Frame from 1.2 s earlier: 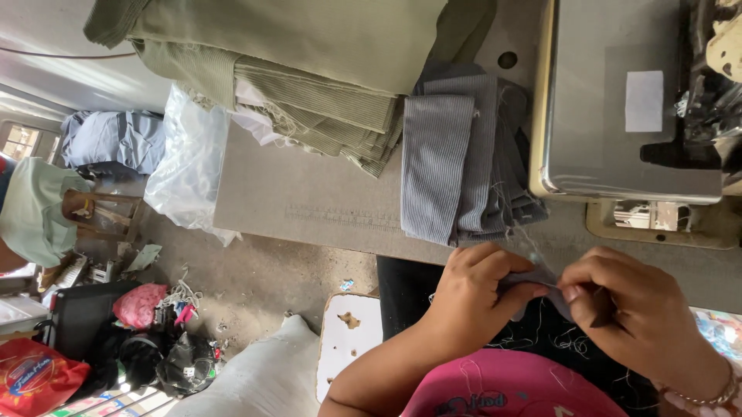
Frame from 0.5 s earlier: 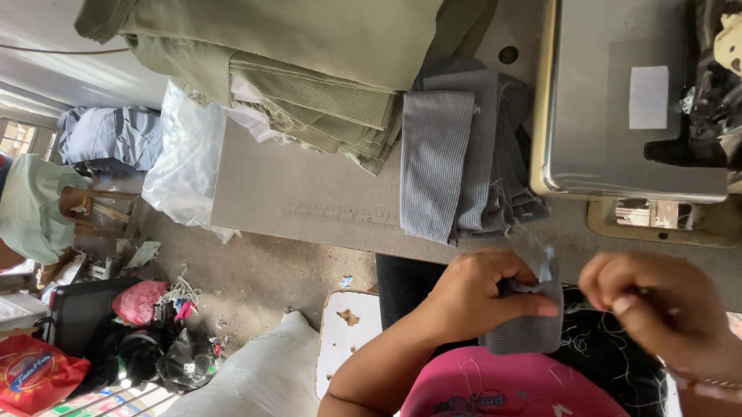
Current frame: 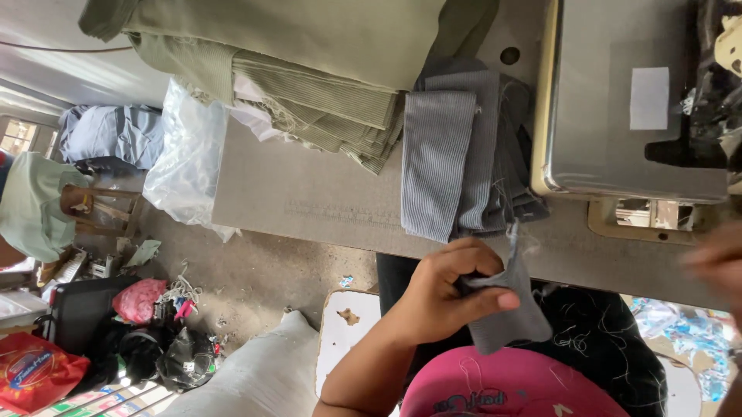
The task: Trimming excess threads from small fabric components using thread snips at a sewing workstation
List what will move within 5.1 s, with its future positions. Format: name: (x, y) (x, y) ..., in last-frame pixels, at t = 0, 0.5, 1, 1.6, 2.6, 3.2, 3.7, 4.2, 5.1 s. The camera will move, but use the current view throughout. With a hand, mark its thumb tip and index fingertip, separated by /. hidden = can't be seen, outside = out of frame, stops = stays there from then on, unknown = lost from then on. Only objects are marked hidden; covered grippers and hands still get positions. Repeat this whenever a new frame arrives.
grey ribbed fabric cuff: (510, 307) (535, 300) (520, 268) (521, 267) (519, 270) (521, 271) (524, 272) (549, 291) (516, 270)
dark metal thread snips: hidden (607, 294) (584, 284) (577, 276) (575, 276) (578, 282) (580, 285) (611, 320) (597, 316)
left hand: (514, 299)/(492, 284) (529, 365)/(539, 274) (520, 269)/(519, 269) (522, 273)/(524, 262) (533, 277)/(525, 273) (531, 276)/(526, 270) (534, 279)/(531, 270) (554, 292)/(543, 280) (531, 277)/(524, 264)
right hand: (666, 289)/(640, 291) (560, 290)/(555, 273) (555, 290)/(570, 254) (550, 287)/(564, 250) (554, 284)/(567, 259) (551, 288)/(563, 264) (552, 290)/(566, 263) (567, 308)/(579, 303) (555, 294)/(549, 292)

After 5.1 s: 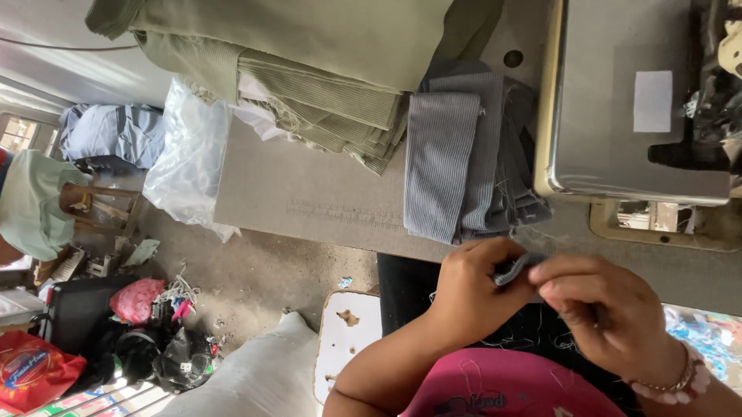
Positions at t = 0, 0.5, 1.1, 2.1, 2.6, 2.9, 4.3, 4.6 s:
grey ribbed fabric cuff: (517, 270) (505, 262) (523, 268) (578, 283) (550, 289) (544, 301) (441, 135) (453, 149)
dark metal thread snips: (598, 315) (589, 328) (579, 344) (691, 292) (725, 298) (604, 322) hidden (682, 297)
left hand: (532, 277)/(525, 264) (508, 265)/(498, 263) (519, 278)/(515, 278) (533, 287)/(542, 293) (538, 281)/(525, 293) (542, 292)/(521, 302) (410, 149)/(420, 129) (415, 160)/(409, 143)
right hand: (556, 294)/(550, 292) (667, 323)/(659, 248) (558, 309)/(556, 293) (620, 286)/(609, 283) (659, 280)/(643, 284) (565, 293)/(554, 275) unknown

